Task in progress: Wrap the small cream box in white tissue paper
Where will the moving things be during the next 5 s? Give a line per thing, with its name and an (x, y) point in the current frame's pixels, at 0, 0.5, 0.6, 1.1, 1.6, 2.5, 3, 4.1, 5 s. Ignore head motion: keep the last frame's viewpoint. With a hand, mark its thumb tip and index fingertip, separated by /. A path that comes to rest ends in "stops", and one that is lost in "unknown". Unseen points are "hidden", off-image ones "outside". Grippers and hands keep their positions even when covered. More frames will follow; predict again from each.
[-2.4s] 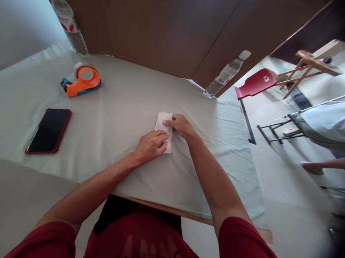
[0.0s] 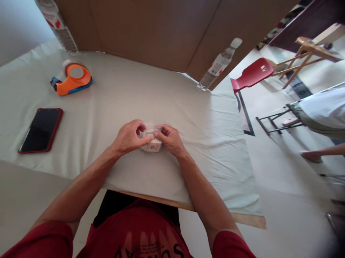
small cream box: (155, 145) (153, 144) (153, 143) (153, 144) (154, 144) (154, 143) (153, 137) (155, 134) (154, 130)
white tissue paper: (152, 140) (152, 137) (151, 137) (152, 137) (152, 139) (152, 140) (153, 135) (154, 133) (154, 130)
left hand: (151, 136)/(145, 130) (152, 143)/(151, 136) (152, 143)/(152, 136) (152, 144)/(153, 137) (153, 143)/(151, 138) (152, 140)/(151, 135) (152, 136)/(149, 118) (153, 133)/(152, 119) (150, 133)/(151, 117)
right hand: (154, 133)/(153, 129) (157, 131)/(157, 132) (157, 132)/(154, 133) (157, 133)/(150, 133) (162, 128)/(153, 126) (156, 130)/(153, 133) (153, 138)/(153, 128) (152, 139)/(153, 129) (149, 137)/(155, 116)

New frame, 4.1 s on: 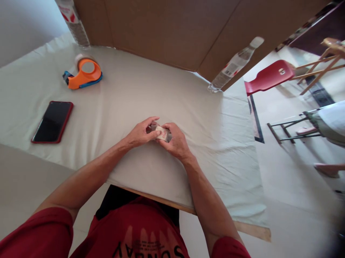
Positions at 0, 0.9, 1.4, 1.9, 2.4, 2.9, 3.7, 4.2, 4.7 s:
small cream box: (161, 133) (161, 129) (161, 127) (158, 128) (158, 127) (160, 129) (157, 138) (158, 134) (158, 133)
white tissue paper: (161, 133) (161, 129) (160, 127) (158, 129) (157, 127) (161, 125) (158, 130) (167, 125) (164, 121)
left hand: (160, 133)/(159, 119) (157, 133)/(158, 116) (156, 131)/(157, 113) (141, 115)/(140, 106) (156, 131)/(156, 121) (158, 136)/(160, 119) (155, 120)/(160, 120) (158, 129)/(154, 120) (143, 117)/(140, 118)
right hand: (158, 138)/(160, 129) (155, 137)/(162, 116) (155, 133)/(158, 123) (169, 132)/(175, 114) (160, 121)/(159, 122) (165, 108)/(164, 112) (160, 126)/(166, 121) (175, 121)/(172, 125) (183, 120)/(182, 122)

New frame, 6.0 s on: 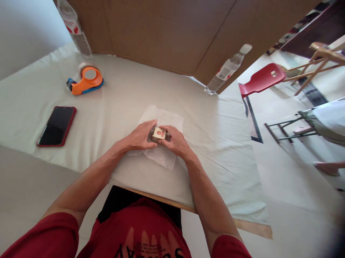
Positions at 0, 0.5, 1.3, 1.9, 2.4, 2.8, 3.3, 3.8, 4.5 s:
small cream box: (159, 135) (206, 141) (206, 140) (206, 140) (204, 139) (192, 132) (161, 129) stops
white tissue paper: (160, 140) (160, 140) (160, 140) (160, 140) (160, 140) (160, 140) (160, 140) (160, 140) (158, 133)
left hand: (155, 145)/(158, 122) (159, 147)/(158, 124) (156, 137)/(153, 125) (155, 143)/(157, 131) (154, 139)/(156, 125) (153, 140)/(155, 121) (153, 141)/(155, 120) (153, 140)/(156, 123) (158, 133)/(159, 122)
right hand: (160, 140)/(159, 127) (206, 141)/(209, 127) (163, 130)/(163, 121) (169, 128)/(168, 121) (197, 137)/(199, 126) (191, 136)/(195, 120) (160, 135)/(159, 118) (161, 135)/(160, 122) (166, 145)/(161, 145)

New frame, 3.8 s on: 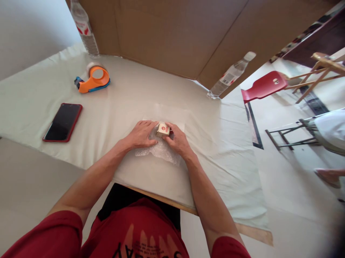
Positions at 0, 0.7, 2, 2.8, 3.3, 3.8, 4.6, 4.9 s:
white tissue paper: (161, 135) (163, 133) (163, 123) (163, 126) (162, 126) (160, 128) (157, 128) (156, 128)
left hand: (156, 141)/(159, 124) (162, 134)/(163, 123) (159, 129)/(159, 127) (160, 131)/(159, 128) (160, 131)/(159, 128) (155, 130)/(155, 123) (146, 128)/(139, 120) (143, 132)/(141, 132)
right hand: (164, 136)/(163, 124) (169, 146)/(164, 146) (166, 130)/(168, 131) (173, 128)/(173, 125) (164, 131)/(163, 131) (163, 132)/(160, 132) stops

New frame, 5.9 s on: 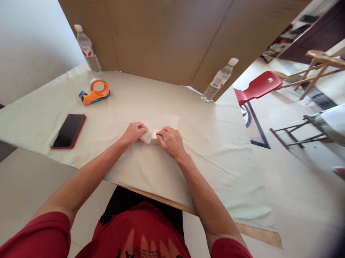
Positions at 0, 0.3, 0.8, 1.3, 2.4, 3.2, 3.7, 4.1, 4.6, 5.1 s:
white tissue paper: (157, 129) (159, 127) (159, 127) (164, 126) (166, 130) (165, 128) (162, 127) (161, 125) (162, 127) (163, 128)
left hand: (147, 131)/(146, 131) (150, 127)/(147, 128) (148, 128)/(145, 129) (155, 132)/(158, 131) (158, 134)/(162, 135) (159, 135)/(163, 135) (158, 135)/(162, 132) (160, 135)/(161, 130) (159, 136)/(162, 132) (159, 136)/(162, 136)
right hand: (158, 135)/(156, 135) (159, 135)/(156, 136) (159, 136)/(156, 136) (160, 136)/(156, 137) (173, 137)/(176, 137) (168, 131)/(169, 134) (164, 135)/(160, 134) (162, 140)/(158, 135) (166, 131)/(165, 132) (163, 130)/(165, 133)

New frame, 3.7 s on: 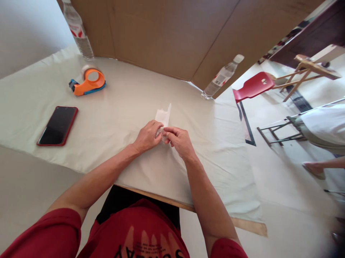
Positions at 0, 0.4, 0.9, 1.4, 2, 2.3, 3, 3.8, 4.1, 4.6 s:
right hand: (166, 132)/(162, 131) (163, 138)/(158, 132) (168, 129)/(166, 129) (164, 127)/(166, 130) (168, 125)/(168, 126) (165, 128)/(164, 128) (164, 128)/(163, 129) (170, 125)/(171, 130) (173, 123)/(171, 130) (173, 125)/(173, 124)

